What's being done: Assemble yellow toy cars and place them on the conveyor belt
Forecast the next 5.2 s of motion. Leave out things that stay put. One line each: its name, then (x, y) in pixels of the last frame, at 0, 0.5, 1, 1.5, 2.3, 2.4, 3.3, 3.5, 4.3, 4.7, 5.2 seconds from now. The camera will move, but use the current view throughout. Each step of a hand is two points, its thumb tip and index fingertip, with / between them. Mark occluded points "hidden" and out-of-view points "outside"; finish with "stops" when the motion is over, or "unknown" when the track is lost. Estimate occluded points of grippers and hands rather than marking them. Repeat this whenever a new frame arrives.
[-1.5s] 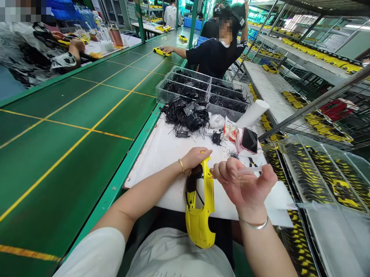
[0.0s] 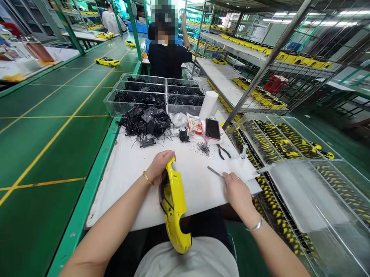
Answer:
metal tweezers: (217, 173) (231, 159) (231, 158) (205, 155) (194, 155) (194, 155) (195, 154) (194, 154) (202, 173) stops
left hand: (174, 153)/(174, 161) (175, 153)/(174, 162) (175, 153)/(174, 162) (177, 151)/(179, 155) (170, 146)/(169, 156) (170, 146)/(169, 156) (171, 146)/(170, 156) (171, 146)/(170, 156) (176, 154)/(172, 157) stops
right hand: (228, 181)/(222, 175) (219, 158)/(219, 158) (217, 158)/(218, 158) (192, 156)/(193, 154) (178, 154)/(177, 152) (178, 154)/(177, 152) (178, 155)/(178, 152) (177, 155)/(178, 152) (187, 177)/(186, 175) (185, 180)/(184, 178) (184, 181)/(183, 177)

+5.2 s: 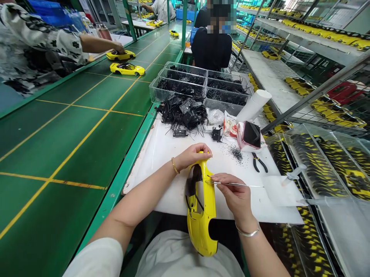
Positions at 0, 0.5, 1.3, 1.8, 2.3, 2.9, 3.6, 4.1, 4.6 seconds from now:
yellow toy car body: (201, 207) (201, 207) (201, 206) (190, 201) (190, 199) (190, 194) (199, 197) stops
clear glue syringe: (313, 202) (313, 202) (313, 202) (313, 202) (280, 200) (219, 196) (198, 188) (207, 198) (206, 202)
metal tweezers: (238, 185) (219, 180) (222, 172) (248, 188) (251, 190) stops
left hand: (214, 156)/(205, 155) (214, 156)/(205, 155) (215, 157)/(207, 155) (206, 159)/(191, 158) (232, 190)/(225, 184) (176, 175)/(179, 179) (176, 179)/(182, 179) stops
right hand: (218, 184)/(220, 181) (211, 179)/(213, 177) (207, 178)/(211, 172) (262, 200)/(269, 190) unknown

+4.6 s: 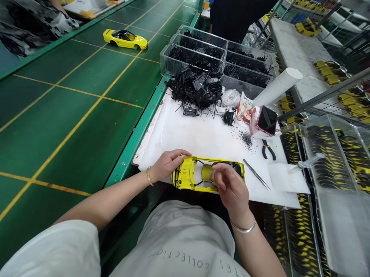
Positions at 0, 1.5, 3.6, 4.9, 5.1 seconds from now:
yellow toy car body: (207, 175) (212, 175) (211, 174) (201, 169) (202, 170)
clear glue syringe: (217, 178) (313, 186) stops
left hand: (185, 157)/(190, 157) (194, 127)/(192, 128) unknown
right hand: (228, 166)/(213, 166) (309, 207)/(306, 202) (241, 176)/(241, 168) outside outside

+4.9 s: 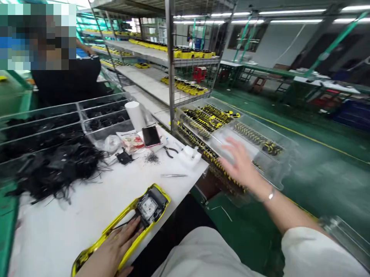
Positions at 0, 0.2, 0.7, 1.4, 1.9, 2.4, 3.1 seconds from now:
yellow toy car body: (124, 229) (125, 229) (126, 229) (127, 228) (127, 228) (134, 219) (136, 221)
black and yellow car part: hidden hidden hidden (189, 223) (93, 265) (87, 272) (89, 272)
right hand: (221, 157)/(220, 145) (270, 129)/(271, 133) (273, 129)/(273, 135) (202, 208)/(188, 215) (103, 272)/(77, 266) (98, 266)/(80, 261) (102, 268)/(77, 265)

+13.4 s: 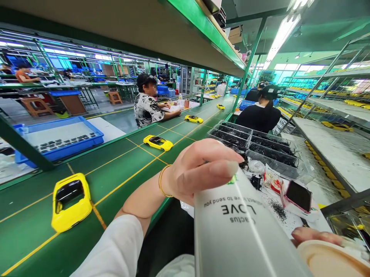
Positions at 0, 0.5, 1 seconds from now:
white drinking bottle: (237, 227) (228, 206) (224, 198)
left hand: (186, 167)/(235, 174) (222, 190)/(225, 169) (226, 221)/(222, 169)

